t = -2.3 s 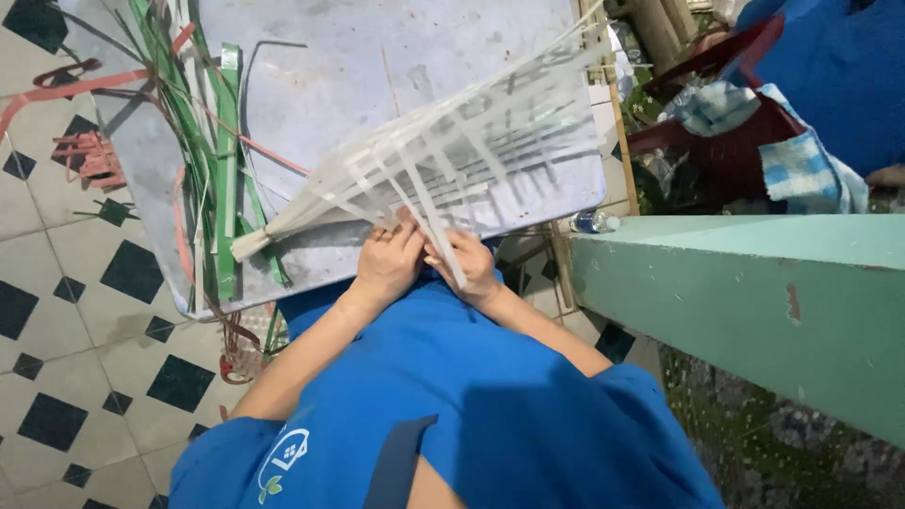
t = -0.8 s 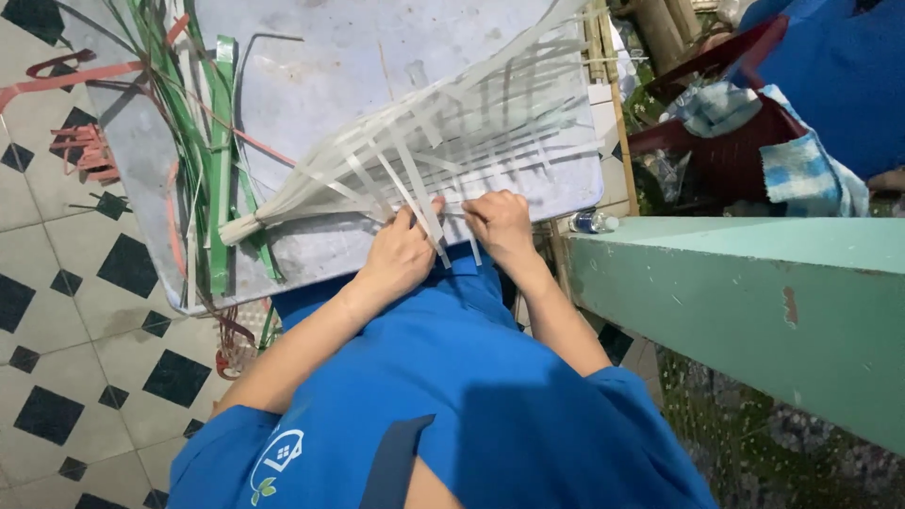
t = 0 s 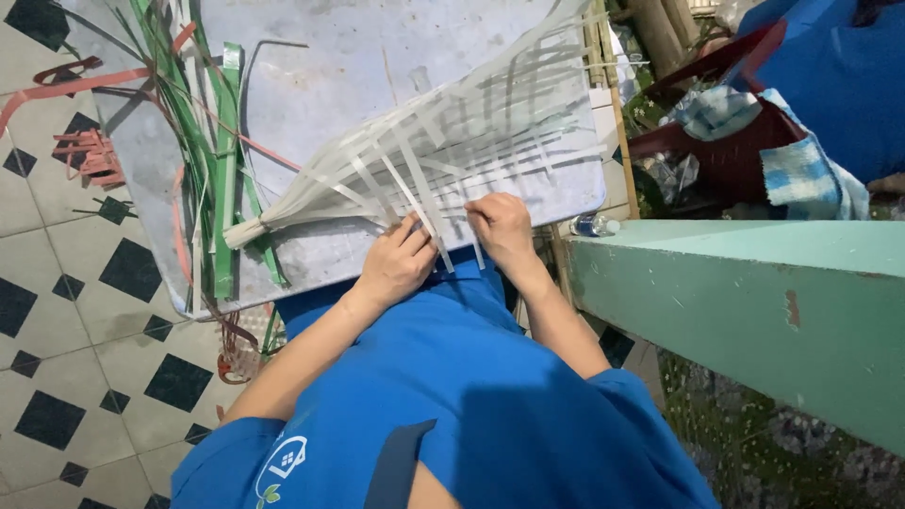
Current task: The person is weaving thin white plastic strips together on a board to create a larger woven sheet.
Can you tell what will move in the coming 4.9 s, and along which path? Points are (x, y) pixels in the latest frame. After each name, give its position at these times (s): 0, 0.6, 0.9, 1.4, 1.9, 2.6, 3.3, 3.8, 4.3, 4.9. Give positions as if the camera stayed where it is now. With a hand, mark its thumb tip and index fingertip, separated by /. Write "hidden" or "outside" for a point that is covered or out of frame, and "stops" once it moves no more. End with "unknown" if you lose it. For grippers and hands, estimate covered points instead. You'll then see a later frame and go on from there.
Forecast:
left hand: (443, 239)/(438, 237) (443, 242)/(441, 237) (439, 240)/(448, 224) (447, 239)/(467, 222) stops
right hand: (470, 209)/(466, 208) (470, 205)/(466, 205) (471, 213)/(469, 213) (471, 205)/(473, 204) (472, 267)/(472, 242) (514, 203)/(510, 210) (480, 248)/(468, 241) (496, 217)/(498, 202) stops

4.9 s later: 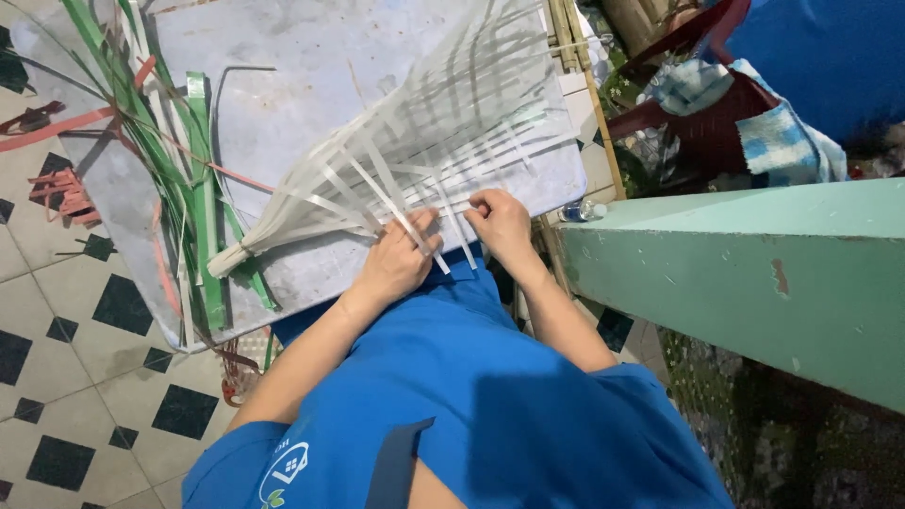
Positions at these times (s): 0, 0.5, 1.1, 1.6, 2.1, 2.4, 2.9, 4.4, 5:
white woven plastic strip sheet: (426, 150) (425, 149) (423, 150) (414, 149) (416, 149) (409, 146) (406, 146) (413, 146) (418, 146)
left hand: (431, 246)/(441, 236) (432, 246)/(440, 237) (432, 225)/(434, 223) (418, 202)/(415, 213) (426, 202)/(425, 210) (417, 208)/(419, 211) (427, 207)/(419, 217) (413, 211)/(410, 213) (415, 205)/(413, 207)
right hand: (470, 215)/(472, 204) (469, 218)/(469, 208) (462, 210)/(468, 205) (460, 216)/(465, 209) (458, 215)/(463, 204) (464, 217)/(467, 205) (447, 208)/(449, 206) (454, 199)/(463, 196) (460, 189)/(464, 189)

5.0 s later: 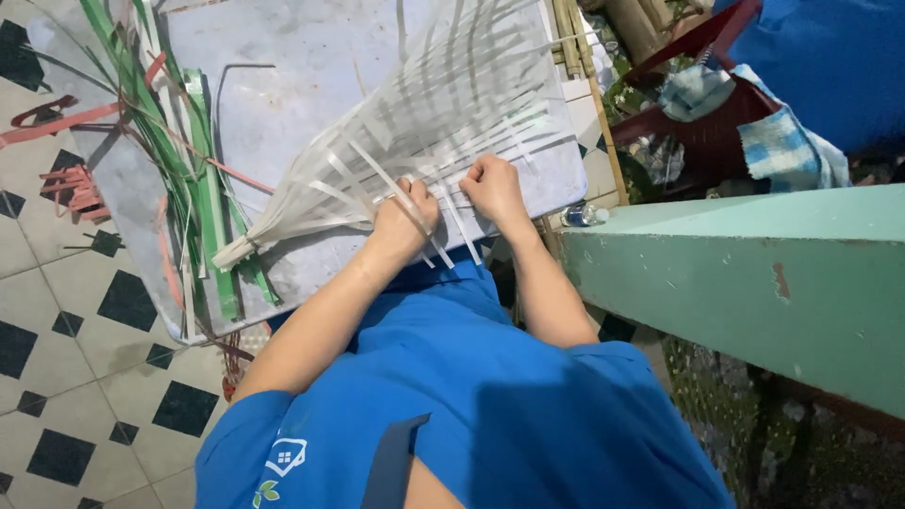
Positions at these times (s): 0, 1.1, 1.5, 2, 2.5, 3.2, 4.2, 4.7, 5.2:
white woven plastic strip sheet: (427, 141) (382, 127) (385, 124) (387, 130) (377, 143) (392, 148) (396, 150) (413, 115) (415, 127)
left hand: (423, 200)/(421, 202) (206, 283)/(198, 266) (105, 289)/(78, 286) (54, 265)/(15, 283) (272, 162)/(275, 148) (296, 181)/(299, 151) (278, 241)/(268, 186) (303, 221)/(293, 164) (301, 229)/(295, 171)
right hand: (467, 186)/(471, 186) (398, 156)/(384, 140) (407, 162)/(397, 159) (404, 165)/(398, 153) (403, 157)/(395, 152) (419, 187)/(415, 180) (393, 164)/(391, 159) (400, 170)/(403, 166) (397, 175)/(402, 175)

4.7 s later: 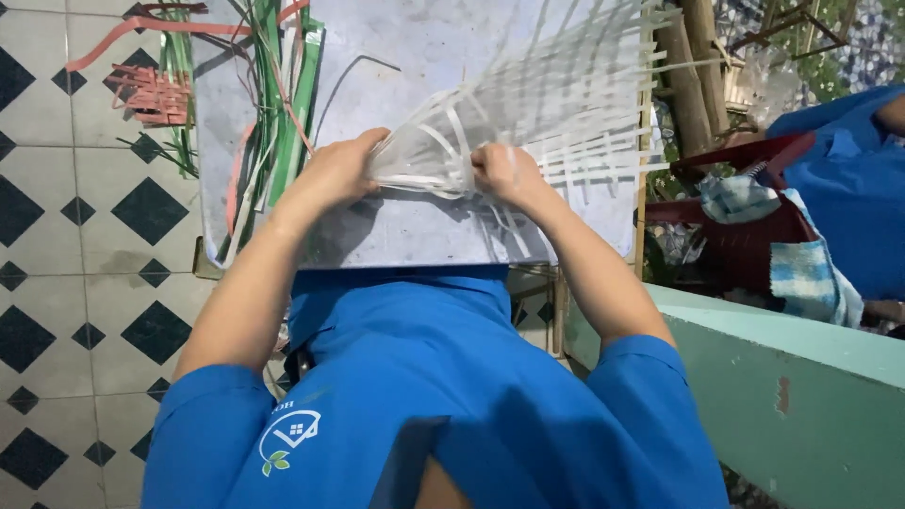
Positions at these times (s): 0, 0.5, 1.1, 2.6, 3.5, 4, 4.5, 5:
white woven plastic strip sheet: (509, 130) (508, 142) (510, 142) (509, 153) stops
left hand: (374, 191)/(386, 135) (374, 198)/(388, 142) (373, 197)/(386, 149) (360, 184)/(376, 148) (446, 198)/(446, 195) (450, 199)/(449, 195) (468, 219)/(467, 201) (470, 216)/(464, 201)
right hand: (474, 175)/(476, 172) (471, 178)/(473, 180) (450, 174)/(461, 176) (516, 196)/(501, 193) (509, 198)/(501, 195) (508, 200)/(499, 197) (504, 201)/(502, 201) (499, 213)/(496, 203)

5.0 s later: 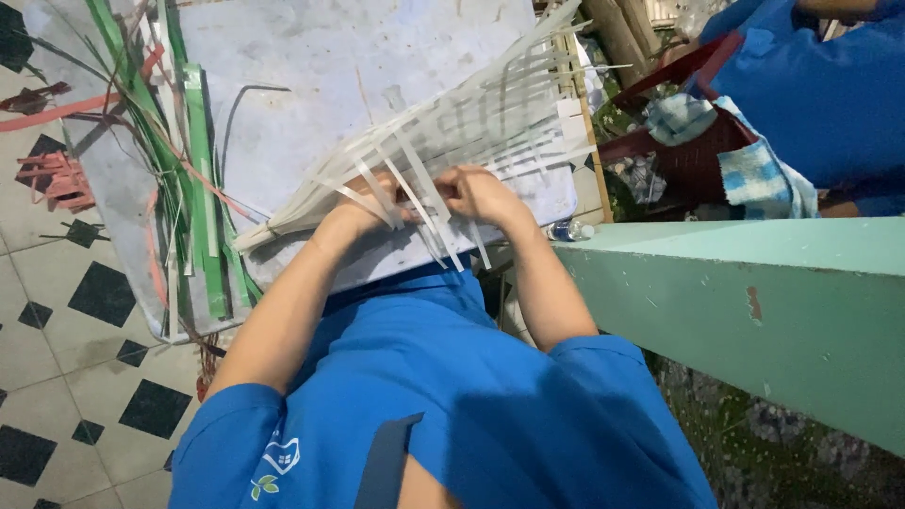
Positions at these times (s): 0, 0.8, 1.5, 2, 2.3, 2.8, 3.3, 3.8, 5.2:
left hand: (417, 216)/(408, 203) (417, 203)/(411, 196) (424, 200)/(417, 189) (412, 198)/(421, 184) (407, 188)/(414, 176) (409, 186)/(415, 179) (412, 193)/(417, 179) (415, 193)/(417, 179) (408, 186)/(398, 181)
right hand: (444, 205)/(440, 195) (444, 195)/(448, 176) (443, 190)/(449, 178) (452, 179)/(453, 171) (455, 185)/(453, 174) (457, 183)/(456, 173) (452, 170)/(454, 162) (461, 181)/(461, 172) (406, 176)/(405, 179)

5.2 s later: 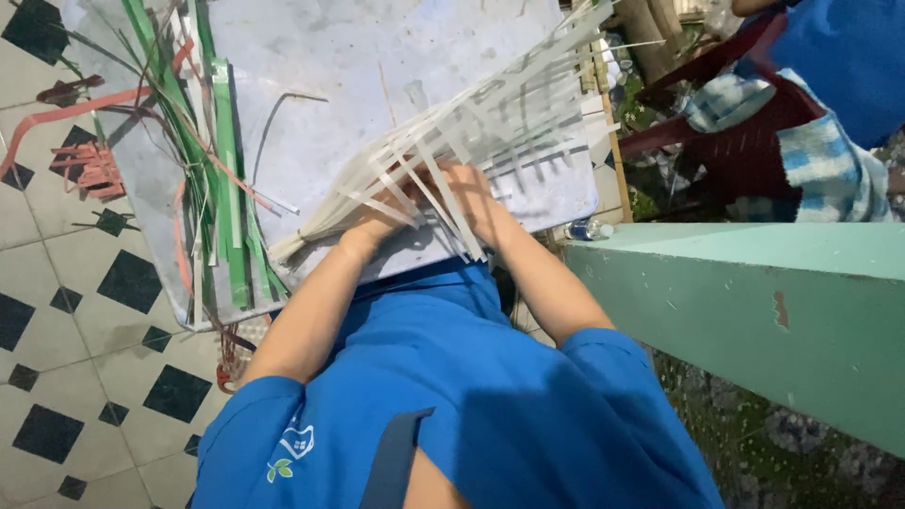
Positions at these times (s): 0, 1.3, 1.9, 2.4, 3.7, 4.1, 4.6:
left hand: (427, 186)/(417, 181) (427, 188)/(413, 183) (429, 210)/(440, 192) (443, 212)/(452, 195) (444, 201)/(443, 187) (439, 209)/(439, 188) (435, 217)/(438, 190)
right hand: (425, 177)/(424, 180) (451, 153)/(441, 162) (467, 194)/(471, 204) (482, 183)/(497, 155) (478, 181)/(479, 175) (488, 187)/(494, 172) (511, 220)/(509, 207)

